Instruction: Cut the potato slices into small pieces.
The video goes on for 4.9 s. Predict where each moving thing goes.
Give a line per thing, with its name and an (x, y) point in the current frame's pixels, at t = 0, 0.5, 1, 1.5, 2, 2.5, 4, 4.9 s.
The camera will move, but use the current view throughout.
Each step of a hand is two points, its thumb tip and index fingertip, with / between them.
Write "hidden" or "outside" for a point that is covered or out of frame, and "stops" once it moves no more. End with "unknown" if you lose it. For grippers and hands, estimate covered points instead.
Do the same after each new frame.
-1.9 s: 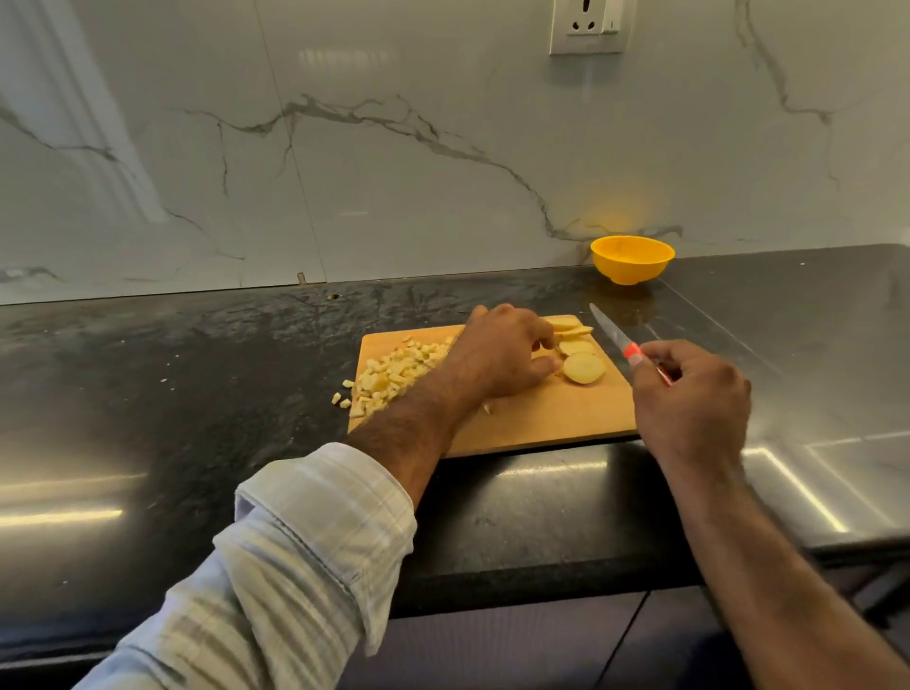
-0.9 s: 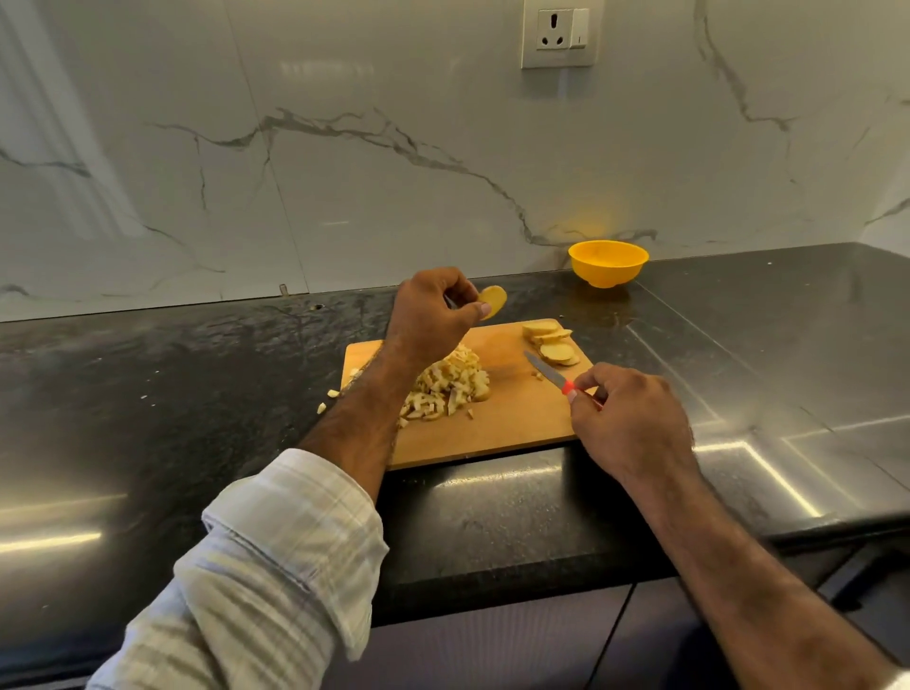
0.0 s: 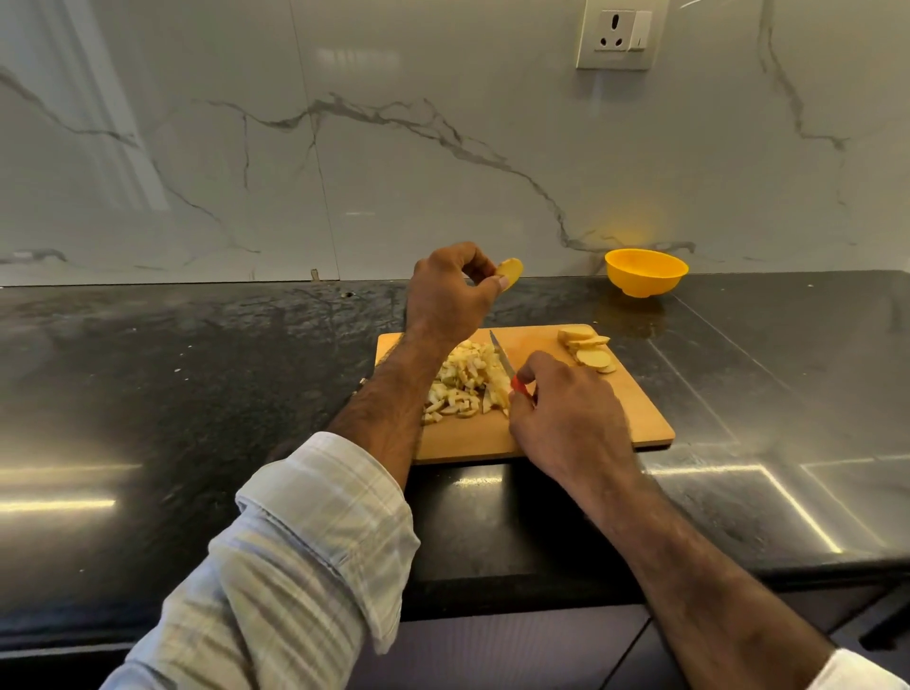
small knife with red handle: (515, 381) (562, 389) (561, 393) (586, 388) (585, 393) (578, 395) (560, 386) (555, 387)
round potato slice: (508, 273) (521, 287) (521, 292) (536, 336) (550, 372) stops
left hand: (505, 276)/(491, 279) (506, 294)/(502, 291) (508, 298)/(503, 295) (520, 338)/(523, 330) (552, 373)/(541, 364) (557, 375)/(554, 365) (537, 376)/(545, 368) (535, 375)/(540, 368)
right hand: (511, 382)/(520, 372) (561, 390)/(561, 379) (567, 393)/(564, 384) (591, 386)/(593, 378) (584, 399)/(592, 379) (575, 402)/(573, 384) (551, 417)/(554, 407) (544, 414)/(544, 388)

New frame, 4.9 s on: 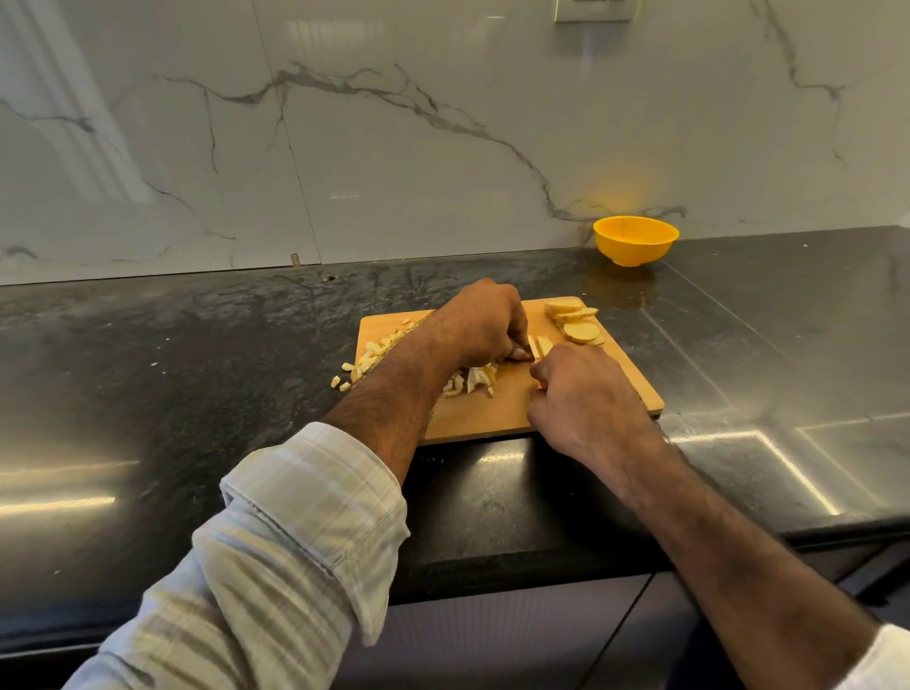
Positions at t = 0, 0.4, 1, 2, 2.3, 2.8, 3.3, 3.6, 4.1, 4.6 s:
small knife with red handle: (539, 363) (544, 373) (536, 368) (574, 368) (593, 371) (587, 379) (607, 378) (602, 378) stops
left hand: (520, 352)/(525, 345) (512, 353)/(520, 347) (514, 353)/(520, 348) (531, 338)/(522, 335) (557, 341)/(531, 323) (534, 344)/(535, 333) (563, 361)/(569, 354) (556, 368)/(553, 360) (522, 348)/(517, 343) (513, 350)/(512, 347)
right hand: (529, 391)/(529, 365) (542, 379)/(539, 358) (535, 377)/(535, 356) (571, 376)/(567, 346) (592, 380)/(589, 352) (586, 386)/(582, 358) (607, 387)/(604, 359) (602, 387)/(599, 359) (591, 383)/(590, 357) (594, 379)/(595, 354)

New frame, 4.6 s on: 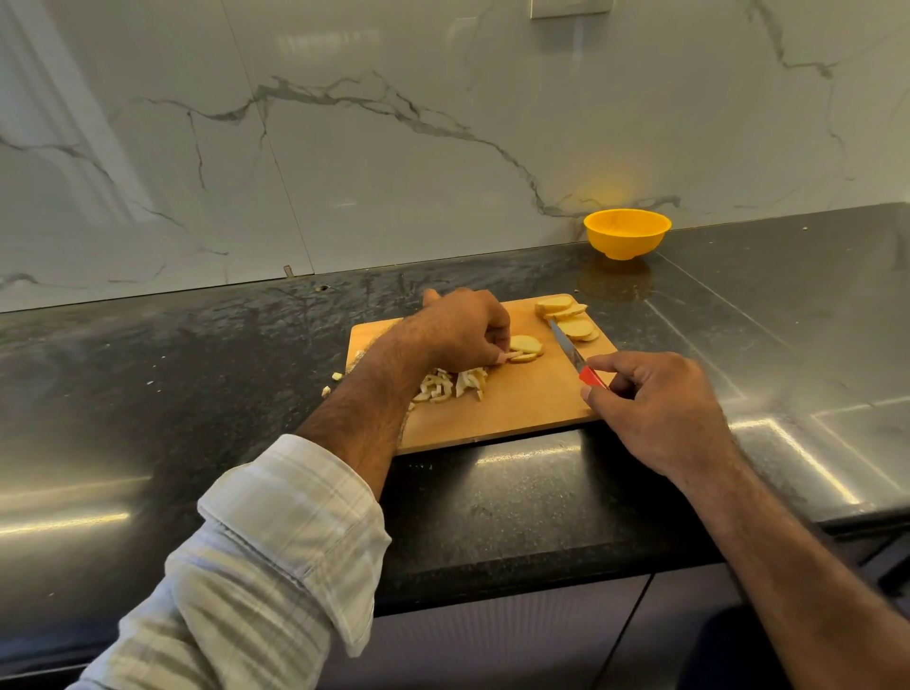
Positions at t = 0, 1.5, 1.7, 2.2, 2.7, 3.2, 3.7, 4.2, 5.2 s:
small knife with red handle: (586, 373) (560, 378) (554, 377) (549, 377) (552, 367) (538, 372) (542, 376) (531, 368) (562, 368)
left hand: (503, 350)/(501, 348) (529, 351)/(529, 347) (529, 351)/(528, 349) (529, 351)/(526, 348) (521, 351)/(520, 344) (522, 354)/(520, 351) (513, 351)/(512, 347) (511, 352)/(513, 348) (504, 341)/(499, 341)
right hand: (583, 377)/(584, 351) (560, 385)/(554, 367) (554, 391)/(548, 381) (548, 391)/(543, 383) (552, 377)/(547, 365) (535, 389)/(538, 378) (539, 382)/(535, 356) (531, 374)/(529, 358) (560, 377)/(553, 354)

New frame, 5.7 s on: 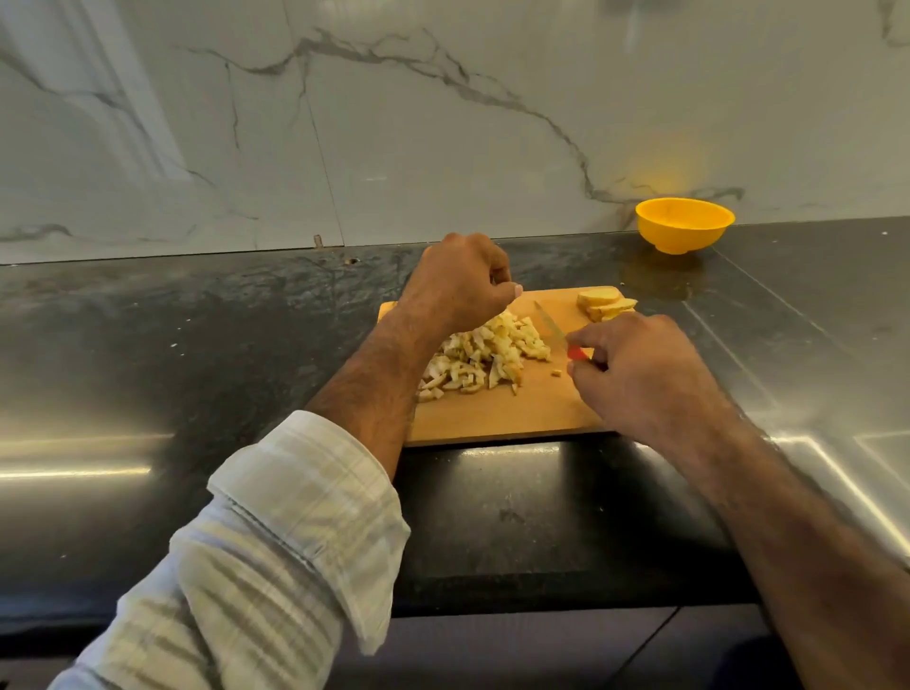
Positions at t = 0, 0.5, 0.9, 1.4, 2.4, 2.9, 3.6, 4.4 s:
small knife with red handle: (572, 349) (595, 392) (567, 376) (592, 371) (556, 371) (663, 318) stops
left hand: (519, 284)/(500, 292) (528, 289)/(512, 293) (524, 284)/(506, 290) (543, 295)/(523, 302) (528, 271)/(511, 284) (573, 308)/(558, 308) (631, 325)/(610, 319) (644, 327)/(620, 308)
right hand: (573, 355)/(567, 332) (589, 401)/(590, 379) (553, 387)/(557, 358) (587, 381)/(585, 352) (539, 378)/(544, 351) (667, 322)/(665, 305) (672, 321)/(678, 307) (668, 321)/(676, 305)

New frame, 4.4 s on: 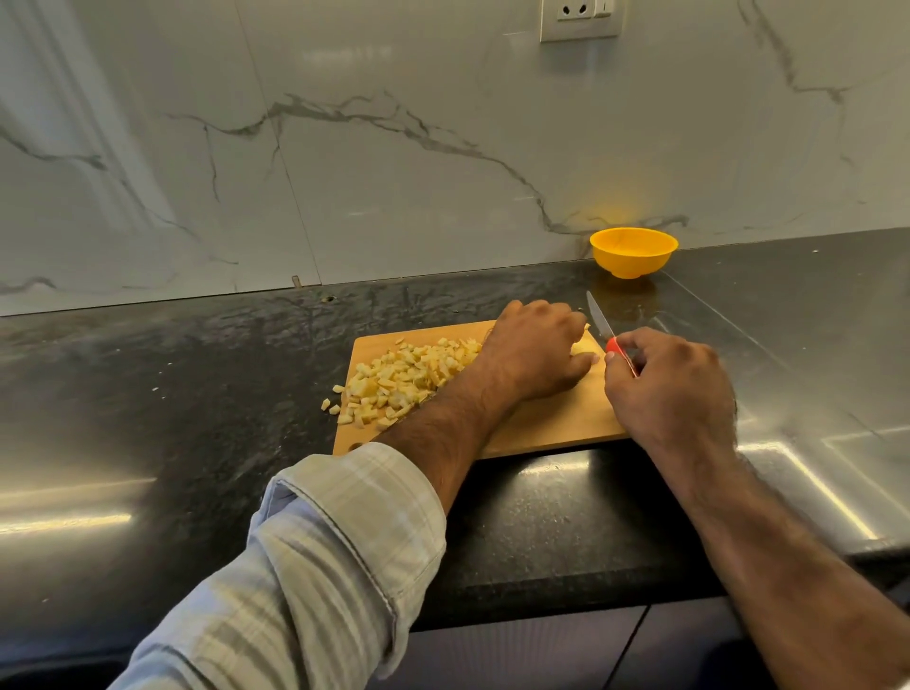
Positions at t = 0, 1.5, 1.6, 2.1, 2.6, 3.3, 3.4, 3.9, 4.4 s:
small knife with red handle: (611, 343) (606, 342) (606, 342) (609, 342) (608, 344) (596, 344) (586, 347) (581, 353) (574, 381)
round potato slice: hidden (552, 308) (561, 316) (570, 325) (563, 317) (498, 290) (483, 319) (503, 334) (522, 354)
small round potato slice: hidden (542, 340) (549, 347) (562, 361) (551, 351) (552, 373) (552, 373) (552, 373) (569, 363)
left hand: (595, 349)/(574, 332) (538, 301)/(538, 303) (543, 307)/(545, 307) (551, 317)/(554, 316) (542, 315)/(545, 315) (477, 288)/(482, 296) (461, 307)/(463, 320) (488, 324)/(489, 332) (508, 340)/(511, 326)
right hand: (610, 344)/(618, 328) (606, 342)/(614, 326) (606, 343)/(616, 327) (609, 342)/(619, 327) (607, 341)/(618, 325) (599, 344)/(603, 328) (591, 348)/(591, 334) (585, 356)/(583, 343) (570, 382)/(572, 363)

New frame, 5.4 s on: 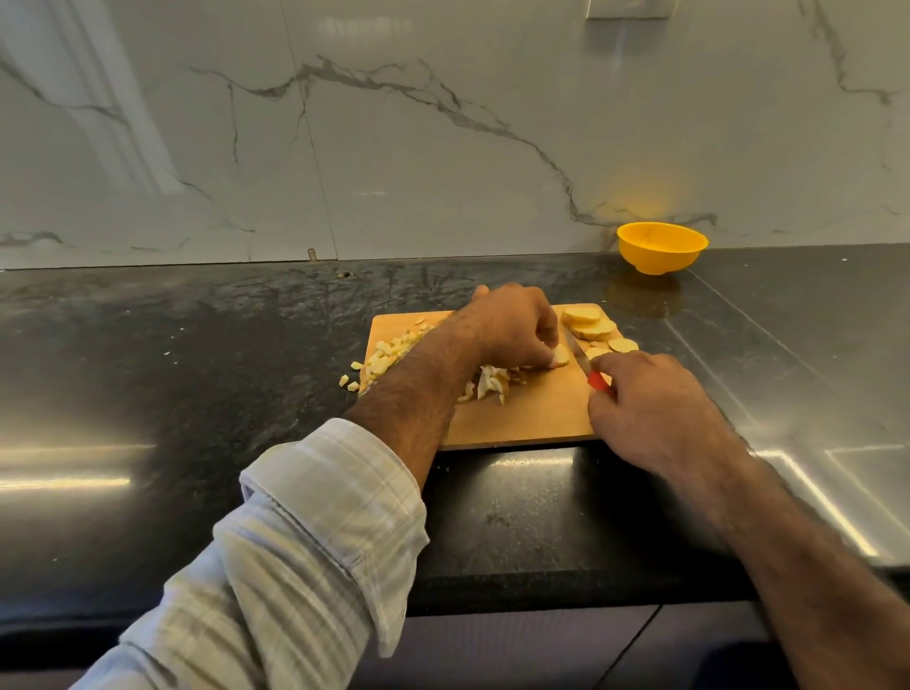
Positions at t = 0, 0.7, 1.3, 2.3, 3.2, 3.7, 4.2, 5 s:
small knife with red handle: (593, 376) (570, 370) (578, 371) (555, 372) (556, 365) (574, 374) (564, 374) (595, 378)
left hand: (559, 351)/(555, 341) (551, 353)/(556, 349) (546, 352)/(551, 348) (531, 353)/(538, 349) (533, 347)/(537, 348) (536, 346)/(545, 334) stops
right hand: (592, 390)/(590, 362) (567, 407)/(566, 391) (580, 385)/(572, 374) (551, 401)/(557, 388) (552, 395)/(557, 380) (573, 384)/(566, 363) (565, 378)/(560, 349) (595, 386)/(588, 355)

